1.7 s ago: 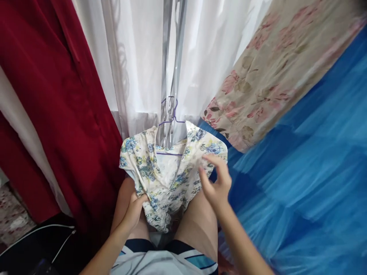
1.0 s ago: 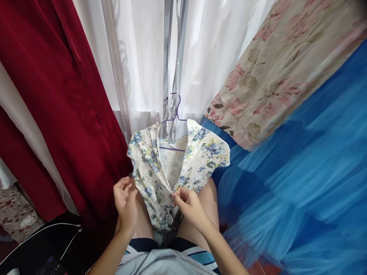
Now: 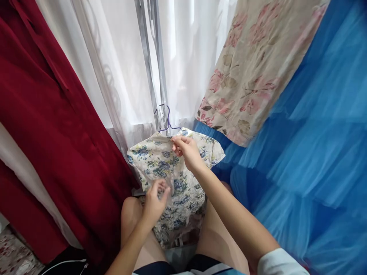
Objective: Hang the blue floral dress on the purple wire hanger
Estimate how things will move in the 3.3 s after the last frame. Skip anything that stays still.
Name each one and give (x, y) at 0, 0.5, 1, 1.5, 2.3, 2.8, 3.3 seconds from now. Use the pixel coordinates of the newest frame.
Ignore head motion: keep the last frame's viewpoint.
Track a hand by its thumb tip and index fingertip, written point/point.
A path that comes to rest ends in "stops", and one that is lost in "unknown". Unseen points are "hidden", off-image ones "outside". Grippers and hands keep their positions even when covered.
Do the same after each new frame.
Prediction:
blue floral dress: (174, 180) (174, 175) (174, 179) (171, 178) (201, 170) (196, 212) (196, 217)
left hand: (167, 187)/(167, 183) (160, 139)/(162, 143) (167, 142)/(168, 145) (158, 135)/(161, 140) (184, 180)/(185, 183) (201, 189)/(203, 192) unknown
right hand: (172, 137)/(173, 142) (170, 147)/(175, 152) (172, 144)/(171, 151) (168, 151)/(174, 156) (223, 173)/(226, 181) (207, 186)/(188, 199) (210, 204)/(205, 193)

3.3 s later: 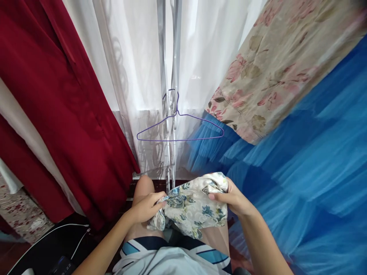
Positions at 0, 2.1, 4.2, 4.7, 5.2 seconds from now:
blue floral dress: (192, 205) (172, 168) (161, 178) (162, 173) (164, 177)
purple wire hanger: (179, 126) (179, 126) (171, 131) (165, 131) (165, 131)
right hand: (209, 195)/(205, 184) (207, 137)/(202, 136) (174, 195)/(171, 188) (177, 190)/(177, 192) (180, 189)/(180, 198)

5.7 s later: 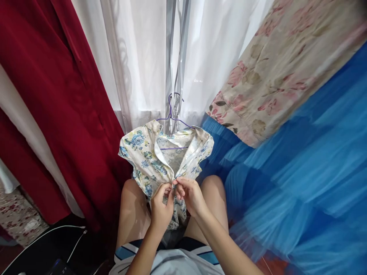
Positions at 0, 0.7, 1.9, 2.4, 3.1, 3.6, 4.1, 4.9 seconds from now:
blue floral dress: (166, 167) (166, 170) (167, 156) (187, 182) (217, 192) (215, 172) (178, 174) (176, 171)
left hand: (173, 192)/(175, 189) (173, 193)/(174, 192) (114, 133)/(116, 135) (179, 171)/(181, 172) (193, 206)/(193, 219) (183, 196)/(184, 200) (132, 167)/(137, 170) (145, 117)/(145, 126)
right hand: (176, 180)/(174, 187) (178, 153)/(179, 155) (183, 154)/(183, 157) (188, 197)/(187, 190) (220, 161)/(220, 160) (219, 135)/(220, 136) (190, 130)/(190, 135) unknown

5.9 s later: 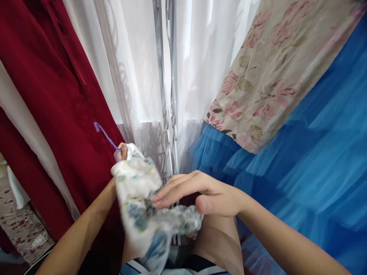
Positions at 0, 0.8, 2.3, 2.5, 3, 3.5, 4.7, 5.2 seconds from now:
blue floral dress: (150, 210) (159, 180) (169, 192) (175, 190) (176, 187) (180, 178) (179, 185) (177, 162)
purple wire hanger: (119, 153) (171, 142) (174, 143) stops
right hand: (188, 199)/(164, 192) (197, 164)/(198, 142) (203, 165)/(201, 138) (202, 190)/(200, 181) (185, 202)/(187, 216) (184, 212)/(185, 223) (182, 146)/(180, 156) (187, 168)/(187, 177)

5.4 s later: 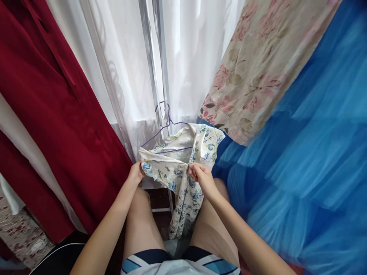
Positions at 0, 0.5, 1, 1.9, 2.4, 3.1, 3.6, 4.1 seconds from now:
blue floral dress: (183, 167) (192, 164) (194, 214) (187, 209) (161, 179) (170, 175) (181, 175) (172, 176)
left hand: (145, 157)/(145, 162) (168, 167)/(169, 172) (190, 186)/(196, 194) (153, 191)/(147, 195) (130, 147)/(135, 142) (148, 139)/(148, 144) (143, 137)/(143, 141) (140, 138)/(142, 136)
right hand: (191, 166)/(191, 175) (205, 182)/(205, 190) (195, 211)/(193, 206) (213, 184)/(209, 181) (182, 151)/(180, 150) (204, 142)/(204, 130) unknown

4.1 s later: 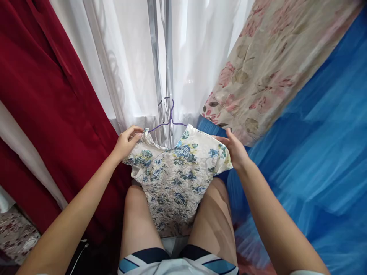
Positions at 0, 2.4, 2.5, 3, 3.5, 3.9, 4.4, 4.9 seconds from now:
blue floral dress: (175, 176) (155, 190) (155, 189) (162, 187) (163, 183) (162, 176) (165, 173) (167, 172)
purple wire hanger: (171, 132) (164, 138) stops
left hand: (142, 134)/(144, 132) (130, 203)/(140, 187) (130, 203)/(140, 187) (157, 219)/(153, 194) (156, 210)/(146, 196) (169, 212)/(171, 213) (176, 212)/(178, 212) (165, 144)/(169, 145)
right hand: (219, 131)/(204, 142) (173, 204)/(174, 208) (172, 205)/(171, 208) (176, 203)/(178, 209) (175, 201)/(179, 210) (166, 200)/(169, 209) (167, 138)/(168, 143) (167, 147)/(171, 154)

